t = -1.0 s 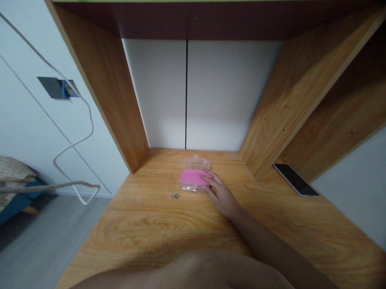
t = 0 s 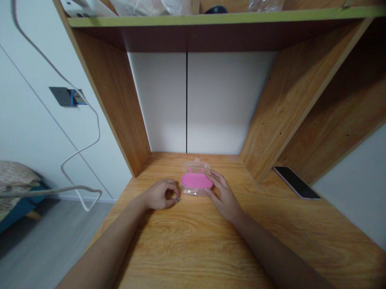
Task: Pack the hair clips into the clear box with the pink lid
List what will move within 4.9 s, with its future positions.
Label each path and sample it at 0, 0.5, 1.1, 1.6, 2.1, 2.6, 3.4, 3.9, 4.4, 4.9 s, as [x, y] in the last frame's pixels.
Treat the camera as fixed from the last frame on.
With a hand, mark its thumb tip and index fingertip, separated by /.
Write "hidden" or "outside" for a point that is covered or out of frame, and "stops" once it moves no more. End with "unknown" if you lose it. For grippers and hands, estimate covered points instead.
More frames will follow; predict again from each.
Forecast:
small silver ring clips: [179, 199] [191, 208] [195, 212] [196, 210] [197, 211] [195, 207] [198, 199] [207, 192] [199, 195] [198, 198]
left hand: [177, 202]/[178, 198] [188, 211]/[193, 210] [192, 213]/[199, 214] [192, 212]/[198, 210] [190, 214]/[195, 214] [195, 212]/[195, 209] [197, 202]/[197, 202] [197, 195]/[194, 198] [198, 199]/[197, 200] [199, 201]/[198, 202]
right hand: [207, 188]/[205, 174] [211, 195]/[203, 190] [200, 214]/[199, 215] [201, 213]/[203, 214] [203, 212]/[201, 212] [202, 209]/[200, 209] [202, 199]/[201, 199] [207, 191]/[206, 193] [203, 196]/[201, 198] [201, 199]/[198, 201]

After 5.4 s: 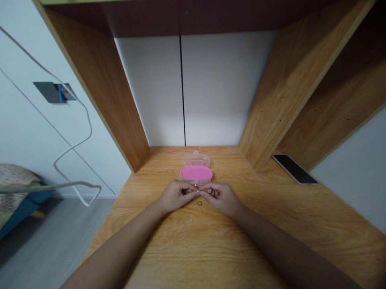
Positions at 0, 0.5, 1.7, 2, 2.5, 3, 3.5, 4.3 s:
small silver ring clips: [198, 191] [198, 191] [208, 177] [209, 174] [204, 178] stops
left hand: [200, 194]/[199, 195] [198, 193]/[199, 194] [196, 192]/[199, 191] [197, 192]/[199, 191] [195, 190]/[198, 189] [191, 188]/[196, 179] [190, 189]/[194, 181] [187, 200]/[190, 201]
right hand: [201, 193]/[199, 193] [202, 194]/[201, 194] [210, 178]/[209, 179] [212, 178]/[209, 177] [211, 182]/[205, 179] [211, 181]/[205, 176] [212, 180]/[207, 174] [201, 204]/[198, 206]

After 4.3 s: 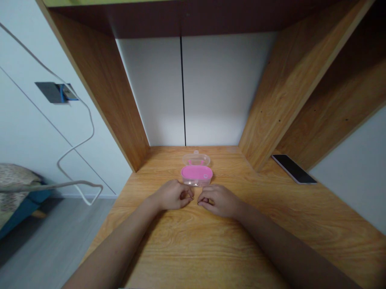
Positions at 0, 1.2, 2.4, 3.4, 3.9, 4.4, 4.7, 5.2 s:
small black ring clip: [199, 202] [200, 194] hidden [200, 194] [199, 194] [192, 177] [185, 171] [186, 175]
small black ring clip: [192, 197] [197, 194] hidden [199, 194] [198, 194] [192, 177] [184, 171] hidden
left hand: [188, 199]/[191, 200] [198, 197]/[201, 194] [199, 198]/[195, 197] [198, 195]/[200, 194] [199, 196]/[198, 196] [189, 180]/[190, 181] [182, 174]/[183, 173] [180, 176]/[183, 173]
right hand: [201, 203]/[198, 205] [202, 195]/[199, 190] [200, 195]/[198, 192] [201, 196]/[201, 196] [203, 196]/[203, 196] [204, 193]/[201, 191] [205, 193]/[201, 190] [205, 188]/[202, 188]

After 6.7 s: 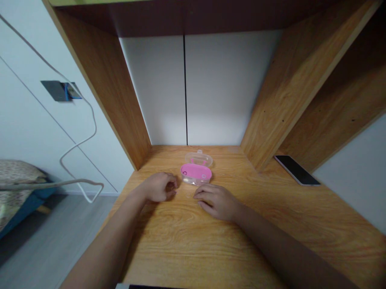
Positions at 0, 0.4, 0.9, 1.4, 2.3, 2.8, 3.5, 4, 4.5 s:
small pale pink ring clips: hidden hidden hidden [198, 199] [199, 195] [199, 195] [200, 192] [200, 192] [202, 182]
left hand: [174, 193]/[175, 191] [175, 193]/[176, 193] [177, 197]/[179, 197] [197, 203]/[196, 202] [199, 198]/[199, 195] [200, 198]/[201, 186] [201, 194]/[200, 194] [201, 194]/[198, 196] [199, 185]/[196, 186]
right hand: [201, 202]/[194, 201] [208, 189]/[201, 187] [214, 183]/[210, 183] [202, 202]/[199, 200] [203, 197]/[202, 197] [203, 197]/[199, 195] [204, 194]/[202, 194] [204, 194]/[202, 193] [209, 182]/[206, 184]

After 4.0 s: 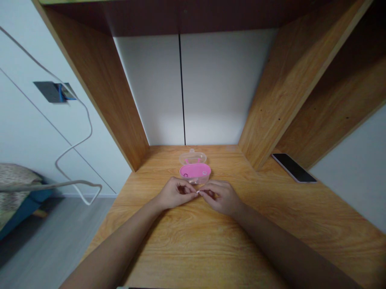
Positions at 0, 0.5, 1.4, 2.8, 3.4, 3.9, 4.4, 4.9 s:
small pale pink ring clips: [198, 192] [200, 182] [198, 186] [206, 174] [202, 175] [201, 179] stops
left hand: [198, 194]/[196, 196] [196, 185]/[194, 186] [198, 189]/[196, 190] [190, 179]/[188, 169] [195, 184]/[187, 166] stops
right hand: [202, 193]/[199, 193] [206, 182]/[204, 183] [203, 187]/[200, 189] [208, 176]/[207, 176] [206, 177]/[204, 176] [205, 181]/[202, 180] stops

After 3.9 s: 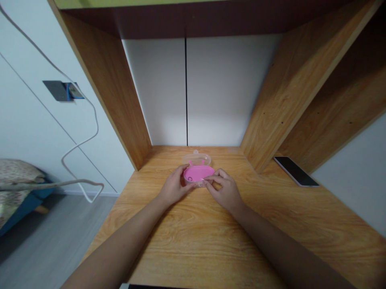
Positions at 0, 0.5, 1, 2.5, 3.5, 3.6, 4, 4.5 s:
small gold ring clips: hidden hidden hidden hidden [191, 202] [194, 203] [197, 192] [203, 189]
left hand: [197, 185]/[190, 167] [196, 185]/[191, 167] [197, 186]/[191, 168] [172, 190]/[171, 189] [186, 205]/[187, 205] [189, 207]/[188, 206] [195, 195]/[195, 190] [200, 194]/[199, 190]
right hand: [207, 181]/[204, 180] [208, 181]/[205, 177] [208, 183]/[203, 179] [201, 205]/[194, 201] [204, 204]/[203, 204] [203, 205]/[202, 205] [206, 198]/[202, 195] [207, 194]/[203, 190]

